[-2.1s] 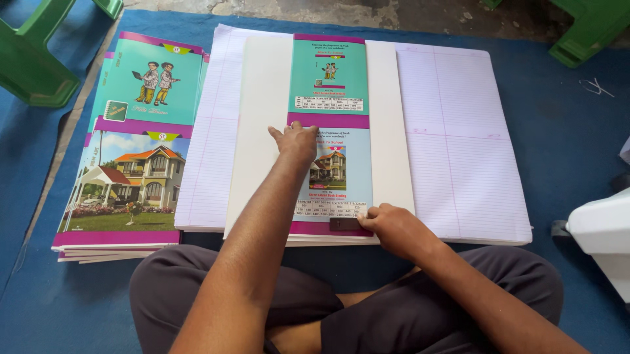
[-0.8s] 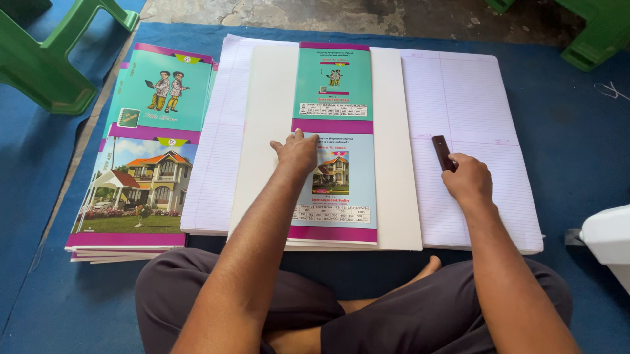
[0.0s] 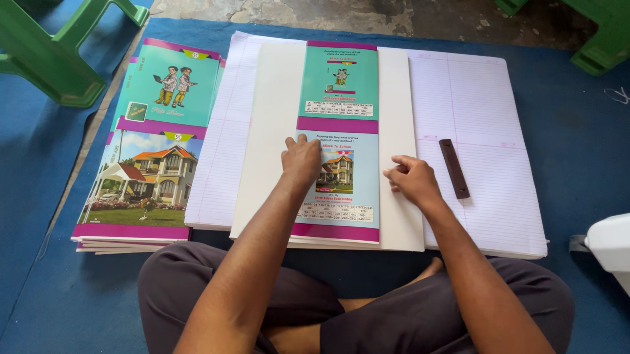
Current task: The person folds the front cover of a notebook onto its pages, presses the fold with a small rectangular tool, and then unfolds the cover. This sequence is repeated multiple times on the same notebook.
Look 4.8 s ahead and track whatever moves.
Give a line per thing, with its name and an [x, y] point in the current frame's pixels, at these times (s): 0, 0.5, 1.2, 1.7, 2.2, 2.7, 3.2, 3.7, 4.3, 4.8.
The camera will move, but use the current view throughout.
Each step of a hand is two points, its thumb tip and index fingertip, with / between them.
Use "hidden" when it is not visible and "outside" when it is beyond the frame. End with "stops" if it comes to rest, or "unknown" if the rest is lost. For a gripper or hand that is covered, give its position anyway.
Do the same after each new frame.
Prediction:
printed notebook cover with white inside: [338, 141] [337, 140] [336, 134] [335, 127] [315, 113] [269, 118] [245, 123] [192, 134] [167, 143] [167, 142]
printed notebook cover with white inside: [393, 141] [393, 141] [393, 141] [393, 141] [393, 141] [393, 141] [393, 141] [393, 141] [393, 141] [344, 140]
left hand: [317, 158]/[317, 150] [318, 165]/[319, 160] [386, 181]/[349, 135] [364, 149]/[347, 124] [319, 132]/[312, 105] [254, 120]/[255, 100] [201, 141]/[196, 118] [138, 150]/[133, 121] [110, 167]/[98, 142] [183, 148]/[180, 139]
right hand: [386, 172]/[394, 158] [371, 175]/[386, 159] [411, 139]/[374, 149] [412, 139]/[371, 154] [381, 165]/[374, 160] [383, 165]/[376, 161] [388, 171]/[388, 160] [411, 172]/[434, 155] [421, 175]/[443, 167] [422, 175]/[442, 170]

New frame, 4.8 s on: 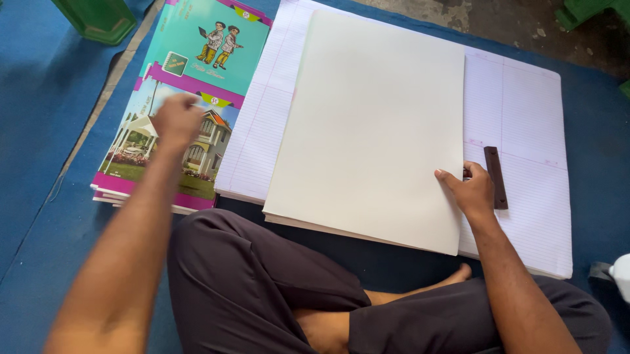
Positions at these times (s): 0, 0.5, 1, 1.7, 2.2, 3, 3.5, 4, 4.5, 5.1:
printed notebook cover with white inside: [372, 125] [378, 126] [382, 119] [403, 128] [407, 129] [410, 117] [389, 114] [383, 115] [374, 114] [375, 118]
left hand: [199, 106]/[196, 96] [280, 121]/[275, 110] [291, 120]/[287, 115] [310, 136]/[305, 123] [326, 141]/[316, 144] [327, 139]/[340, 131] [349, 117]/[343, 128] [339, 114]/[339, 131] [334, 122]/[333, 132] [333, 130]/[321, 120]
right hand: [437, 174]/[457, 172] [449, 167]/[463, 155] [459, 160]/[463, 150] [494, 147]/[480, 132] [485, 142]/[474, 115] [381, 140]/[409, 108] [358, 138]/[379, 111] [371, 134]/[373, 111] [385, 115]/[403, 90] [382, 125]/[403, 99]

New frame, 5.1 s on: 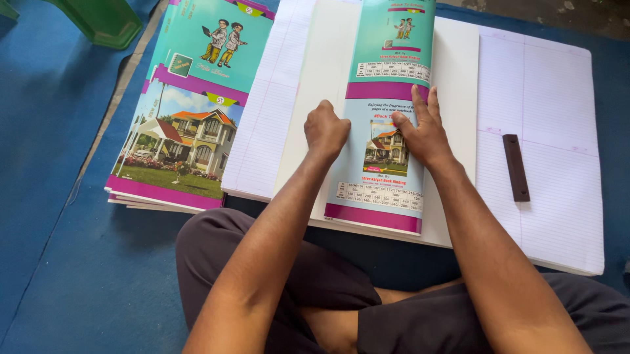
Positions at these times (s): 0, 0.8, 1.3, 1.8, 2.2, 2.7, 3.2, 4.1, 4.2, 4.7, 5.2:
dark brown rectangular creasing tool: [516, 168] [516, 168] [516, 168] [516, 168] [516, 168] [516, 168] [516, 168] [516, 168] [516, 168] [511, 169] [418, 146]
printed notebook cover with white inside: [386, 108] [381, 114] [380, 115] [378, 117] [377, 118] [375, 120] [371, 119] [370, 121] [369, 122] [370, 121] [375, 122]
left hand: [344, 121]/[332, 113] [336, 129]/[326, 122] [328, 126]/[326, 118] [343, 118]/[348, 100] [359, 138]/[351, 104] [364, 165]/[347, 109] [358, 163]/[363, 109] [356, 160]/[364, 105] [355, 160]/[364, 105] [355, 159]/[364, 106] [360, 162]/[368, 106]
right hand: [394, 115]/[416, 86] [386, 123]/[407, 94] [383, 125]/[403, 96] [381, 128]/[399, 102] [379, 130]/[398, 104] [376, 132]/[399, 108] [370, 129]/[394, 110] [499, 168]/[524, 146] [499, 181]/[524, 156] [499, 190]/[508, 174] [432, 173]/[412, 149]

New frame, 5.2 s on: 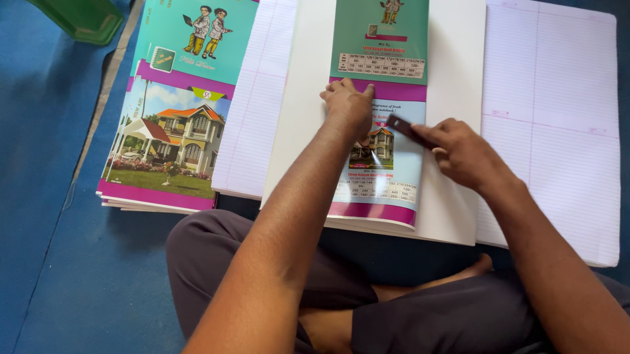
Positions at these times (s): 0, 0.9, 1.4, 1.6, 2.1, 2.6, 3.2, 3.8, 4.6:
dark brown rectangular creasing tool: [415, 134] [417, 93] [422, 55] [424, 43] [426, 20] [429, 8] [424, 27] [418, 75] [411, 146]
printed notebook cover with white inside: [378, 102] [381, 105] [381, 111] [380, 116] [379, 122] [379, 127] [378, 119] [377, 104] [379, 94]
left hand: [364, 145]/[371, 85] [367, 150]/[373, 88] [366, 159]/[373, 96] [366, 163]/[372, 100] [363, 170]/[371, 105] [362, 173]/[371, 109] [366, 163]/[372, 103] [367, 151]/[366, 87] [369, 140]/[360, 80]
right hand: [440, 154]/[417, 129] [436, 109]/[417, 98] [438, 78]/[426, 60] [436, 63]/[426, 46] [444, 48]/[430, 23] [447, 41]/[437, 9] [440, 49]/[429, 29] [438, 93]/[416, 73] [427, 153]/[405, 141]

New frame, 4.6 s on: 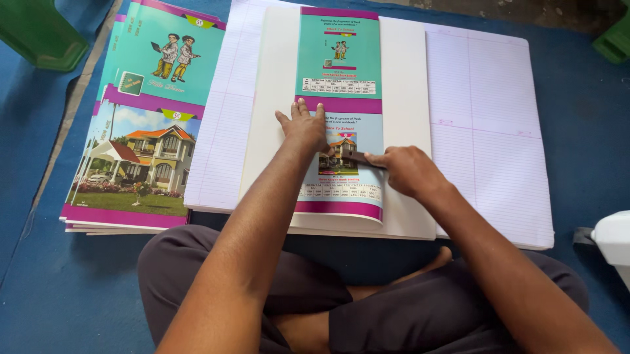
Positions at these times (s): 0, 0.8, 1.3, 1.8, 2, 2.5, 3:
dark brown rectangular creasing tool: [367, 159] [361, 214] [365, 208] [464, 143] [473, 149] [469, 158] [469, 158]
left hand: [332, 157]/[321, 102] [332, 153]/[321, 102] [324, 145]/[317, 112] [324, 148]/[316, 117] [325, 148]/[316, 115] [325, 147]/[310, 117] [322, 145]/[311, 122]
right hand: [385, 166]/[364, 156] [389, 219]/[364, 212] [390, 222]/[368, 206] [466, 165]/[467, 140] [470, 168]/[476, 150] [417, 156]/[429, 138] [375, 160]/[383, 149]

